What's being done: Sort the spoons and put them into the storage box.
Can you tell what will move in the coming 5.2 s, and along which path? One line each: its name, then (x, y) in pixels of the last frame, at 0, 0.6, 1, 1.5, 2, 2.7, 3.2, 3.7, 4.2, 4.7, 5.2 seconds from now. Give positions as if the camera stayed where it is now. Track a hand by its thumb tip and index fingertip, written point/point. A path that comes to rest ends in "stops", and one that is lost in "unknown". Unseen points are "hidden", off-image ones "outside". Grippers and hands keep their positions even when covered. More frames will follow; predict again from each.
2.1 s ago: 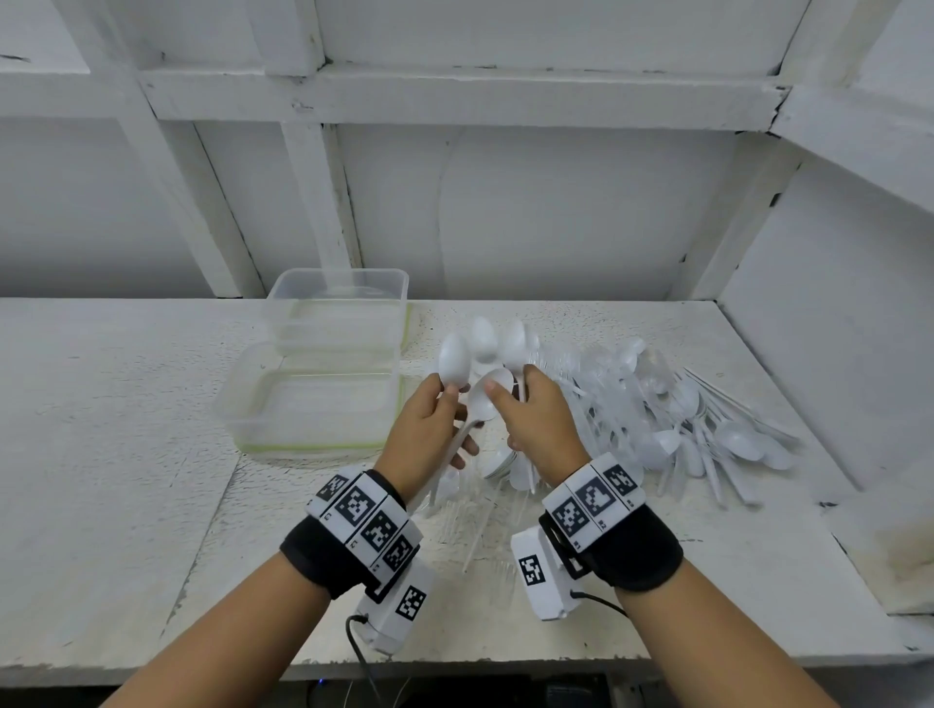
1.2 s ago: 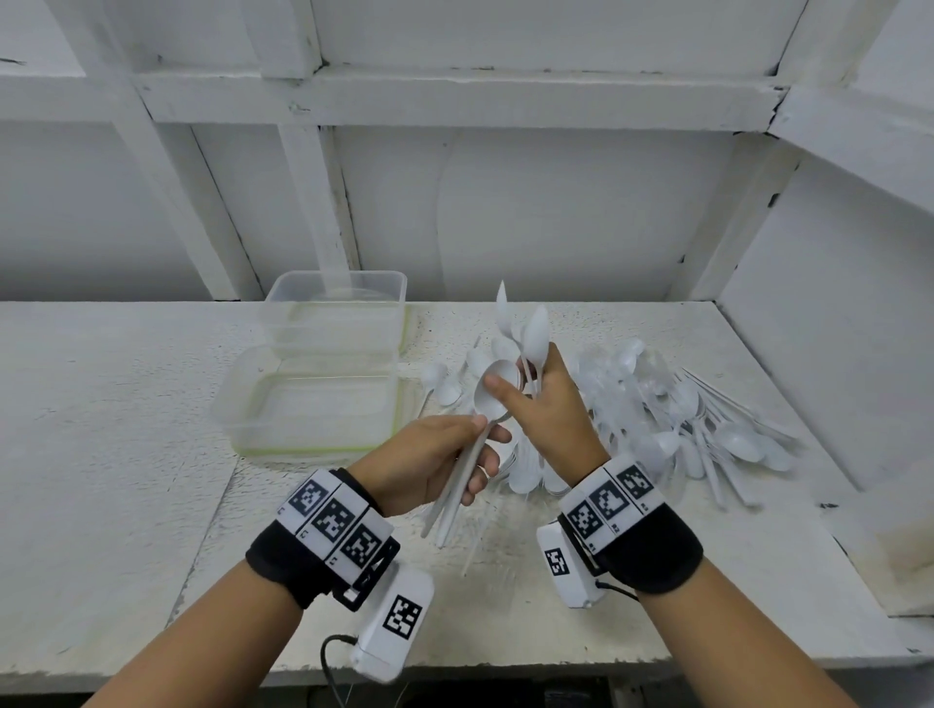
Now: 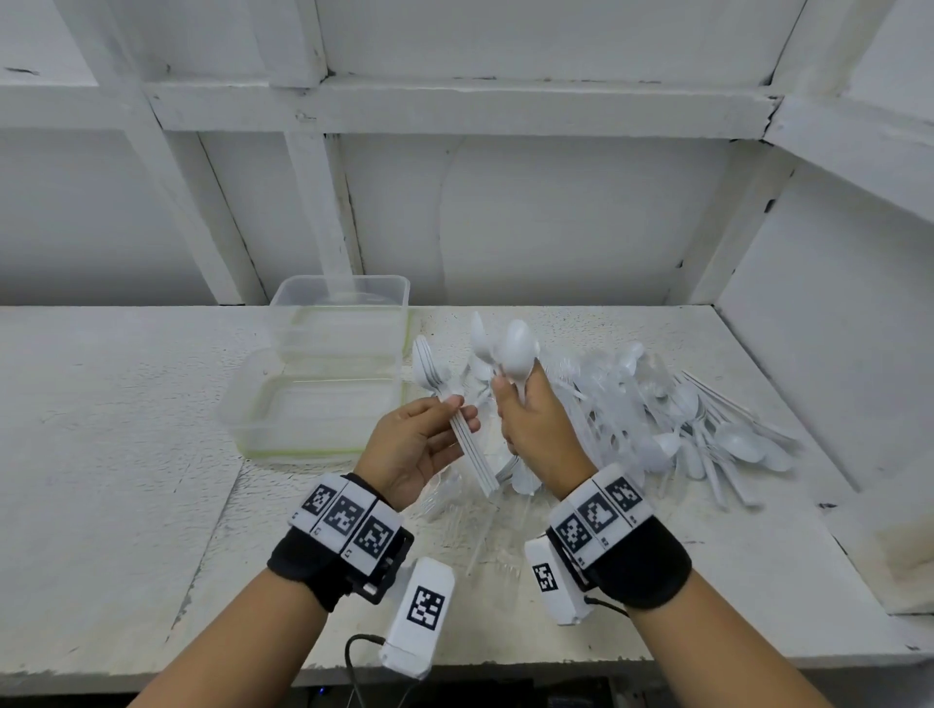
bunch of white plastic spoons: (455, 416) (467, 418) (468, 414) (462, 416) (385, 374) (303, 373) (296, 412) (284, 412) stops
left hand: (462, 399)/(464, 406) (468, 402)/(481, 410) (476, 410)/(485, 421) (469, 403)/(477, 412) (399, 369)/(405, 373) (237, 375)/(224, 363) (238, 382)/(238, 371) stops
right hand: (491, 374)/(488, 366) (478, 391)/(467, 413) (483, 379)/(480, 380) (487, 357)/(459, 370) (410, 409)/(408, 368) (351, 373)/(350, 370) (342, 414)/(351, 400) (317, 416)/(318, 404) (316, 413)/(318, 408) (317, 409)/(317, 411) (313, 422)/(303, 422)

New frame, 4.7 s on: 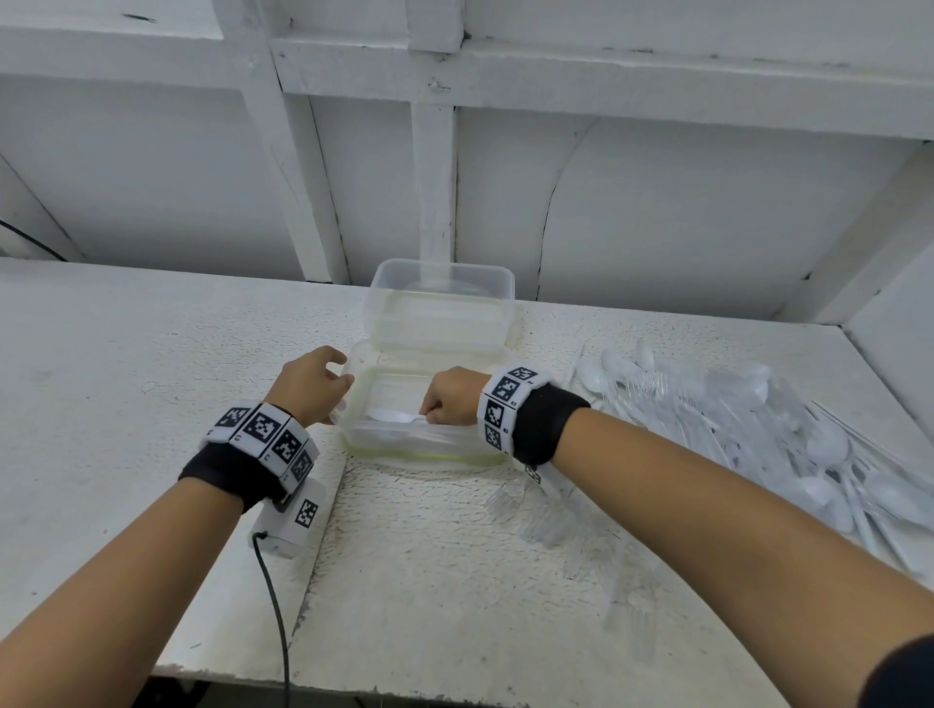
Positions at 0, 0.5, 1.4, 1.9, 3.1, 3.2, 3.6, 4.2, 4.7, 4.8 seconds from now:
bunch of white plastic spoons: (409, 419) (408, 422) (406, 423) hidden (601, 512) stops
bunch of white plastic spoons: hidden hidden hidden hidden hidden hidden (569, 438) (560, 422) (531, 357) (526, 367)
white plastic spoons: hidden hidden hidden hidden (635, 496) (635, 496) (631, 493) (634, 503) (771, 399) (745, 403)
left hand: (348, 375)/(345, 360) (348, 373)/(344, 360) (349, 371)/(337, 360) (499, 376)/(502, 371) (529, 451)/(529, 468) (526, 451)/(528, 469) (553, 433)/(540, 427) (534, 400)/(543, 396) (500, 353)/(501, 349) (502, 359)/(499, 351)
right hand: (427, 411)/(422, 410) (424, 425)/(410, 422) (416, 419)/(414, 420) (581, 394)/(568, 386) (655, 479)/(637, 480) (649, 479)/(634, 483) (644, 488)/(616, 461) (636, 488)/(621, 482) (780, 377)/(769, 382) (755, 395)/(732, 376)

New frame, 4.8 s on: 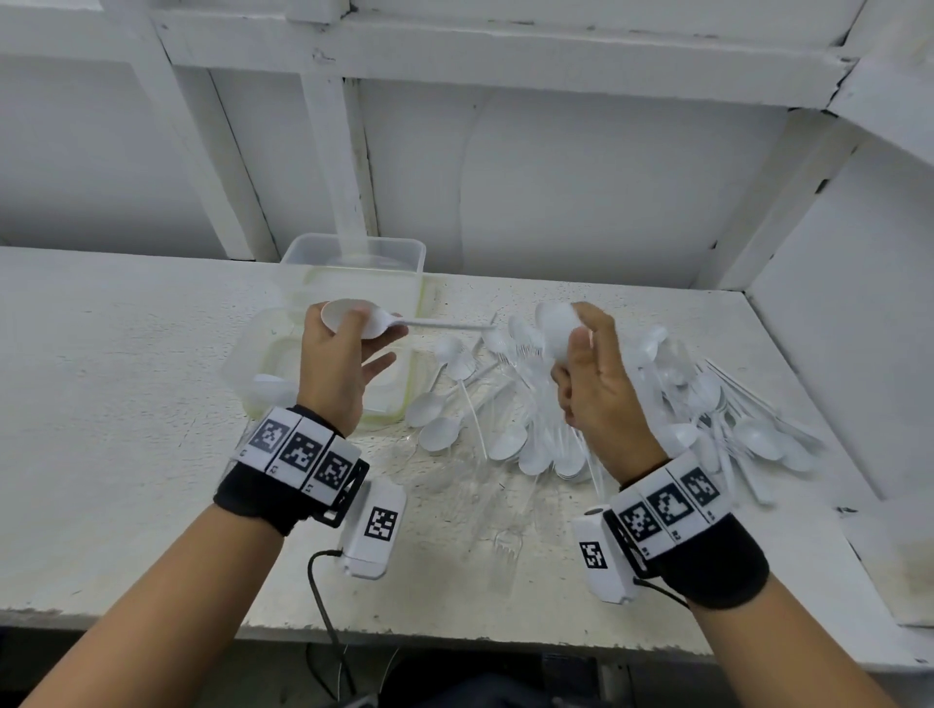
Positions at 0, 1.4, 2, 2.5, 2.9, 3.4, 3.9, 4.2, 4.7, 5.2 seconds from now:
bunch of white plastic spoons: (388, 320) (442, 400) (431, 377) (380, 342) (364, 367) (413, 377) (439, 400) (435, 379) (440, 374) (412, 396)
white plastic spoons: (560, 339) (570, 365) (542, 380) (493, 447) (505, 425) (591, 343) (566, 367) (552, 368) (478, 370) (520, 366)
left hand: (364, 312)/(357, 304) (451, 413)/(421, 416) (407, 383)/(409, 375) (387, 339)/(375, 347) (356, 329)/(360, 329) (441, 391)/(419, 378) (427, 429)/(419, 420) (424, 400)/(416, 398) (449, 392)/(447, 381) (418, 366)/(430, 399)
right hand: (569, 331)/(555, 316) (561, 359)/(554, 369) (537, 400)/(523, 367) (519, 449)/(514, 443) (499, 448)/(501, 435) (590, 330)/(571, 331) (521, 379)/(518, 361) (518, 394)/(512, 381) (457, 390)/(464, 390) (488, 390)/(499, 411)

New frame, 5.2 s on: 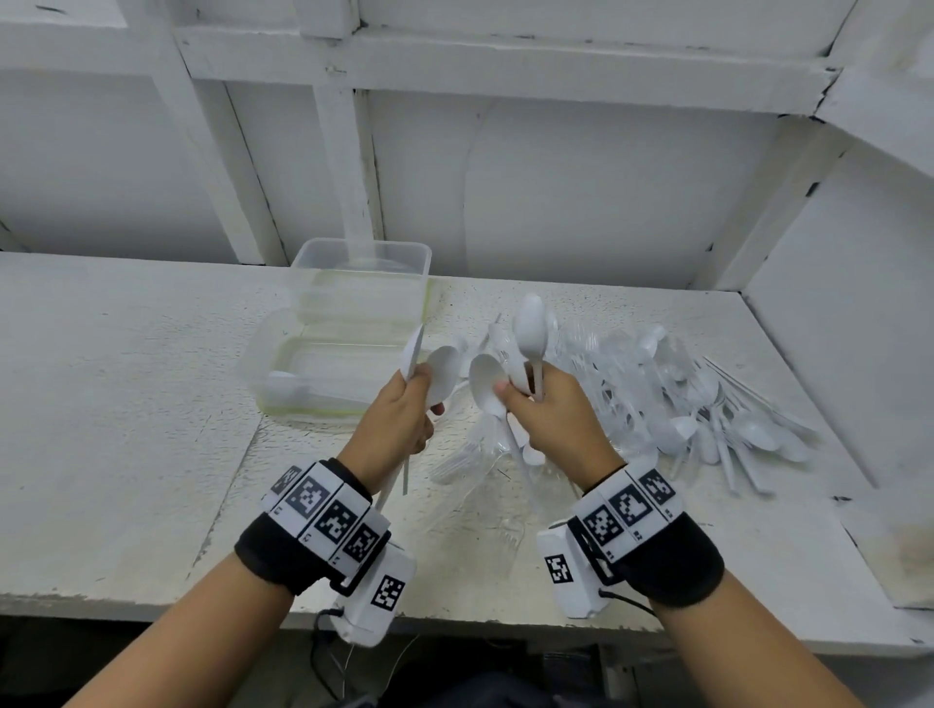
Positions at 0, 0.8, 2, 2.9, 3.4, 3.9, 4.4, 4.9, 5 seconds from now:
bunch of white plastic spoons: (423, 387) (467, 403) (480, 404) (466, 389) (464, 398) (465, 399) (467, 398) (375, 350) (368, 330)
white plastic spoons: (525, 358) (508, 349) (538, 337) (513, 361) (525, 354) (484, 340) hidden hidden hidden
left hand: (429, 358)/(440, 390) (436, 353)/(462, 399) (483, 388)/(510, 402) (474, 381)/(489, 389) (470, 385)/(480, 393) (474, 385)/(482, 390) (472, 384)/(482, 395) (384, 340)/(407, 359) (349, 328)/(367, 360)
right hand: (495, 381)/(506, 401) (477, 359)/(482, 364) (496, 356)/(507, 363) (489, 362)/(490, 362) (495, 354)/(472, 343) (488, 357)/(487, 363) (488, 334)/(439, 349) (420, 366)/(410, 341) (415, 347)/(406, 326)

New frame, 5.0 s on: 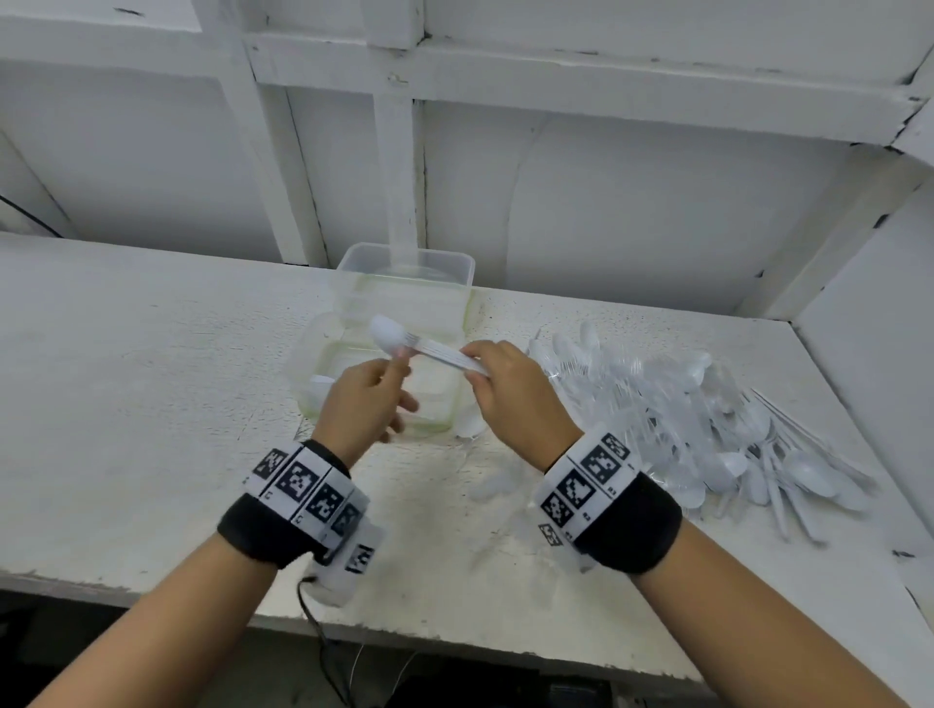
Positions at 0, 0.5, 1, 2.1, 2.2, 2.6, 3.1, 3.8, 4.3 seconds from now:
bunch of white plastic spoons: (423, 346) (356, 350) (357, 378) (384, 375) stops
few white plastic spoons: hidden hidden hidden hidden hidden hidden (547, 430) (541, 424) (492, 351)
left hand: (404, 342)/(417, 374) (305, 332)/(295, 327) (300, 343)/(302, 334) (552, 453)/(561, 443) (548, 465)/(560, 451) (565, 470)/(541, 445) (531, 427)/(529, 426) (545, 414)/(530, 415) (477, 314)/(477, 337)
right hand: (467, 366)/(457, 342) (400, 350)/(395, 347) (399, 382)/(398, 373) (605, 447)/(591, 437) (612, 462)/(596, 452) (597, 497)/(572, 474) (616, 532)/(611, 508) (586, 481)/(579, 463) (595, 493)/(587, 493)

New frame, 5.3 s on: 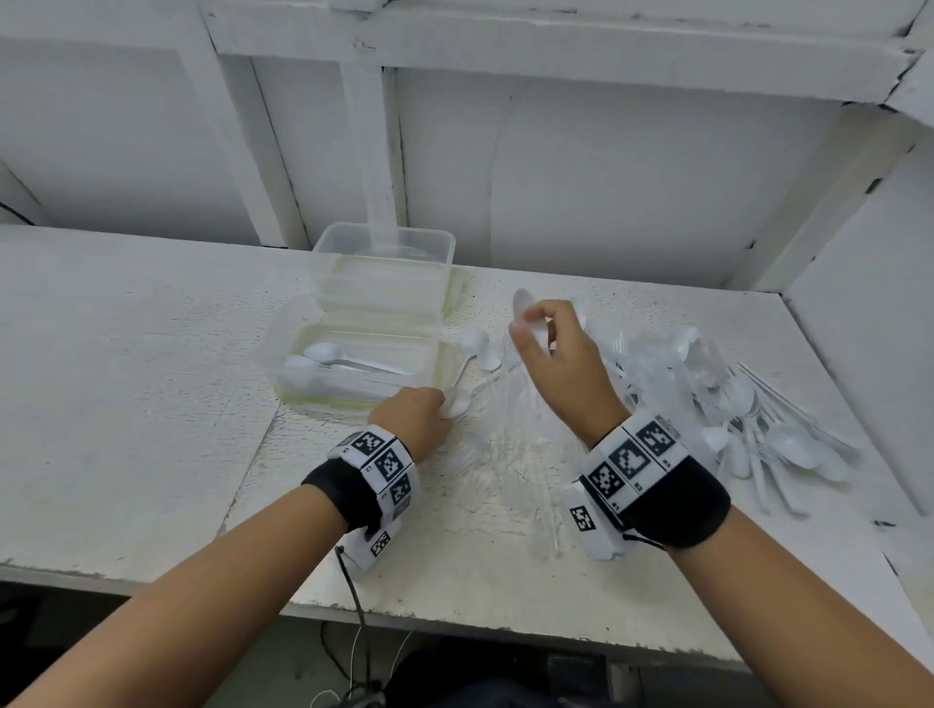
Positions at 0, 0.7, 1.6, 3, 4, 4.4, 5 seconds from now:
few white plastic spoons: (455, 404) (436, 366) (388, 371) (503, 328) (506, 364) (507, 347) (482, 330)
white plastic spoon: (531, 321) (521, 312) (478, 330) (672, 287) (579, 290) (553, 282) (548, 296)
left hand: (444, 415)/(436, 420) (455, 369)/(437, 388) (410, 326)/(394, 318) (488, 351)/(483, 356) (488, 371)/(475, 384) (484, 356)/(491, 364) (493, 336)/(502, 341)
right hand: (516, 318)/(520, 314) (525, 322)/(530, 340) (487, 353)/(500, 352) (640, 310)/(653, 303) (592, 319)/(593, 320) (567, 313)/(570, 330) (518, 319)/(512, 335)

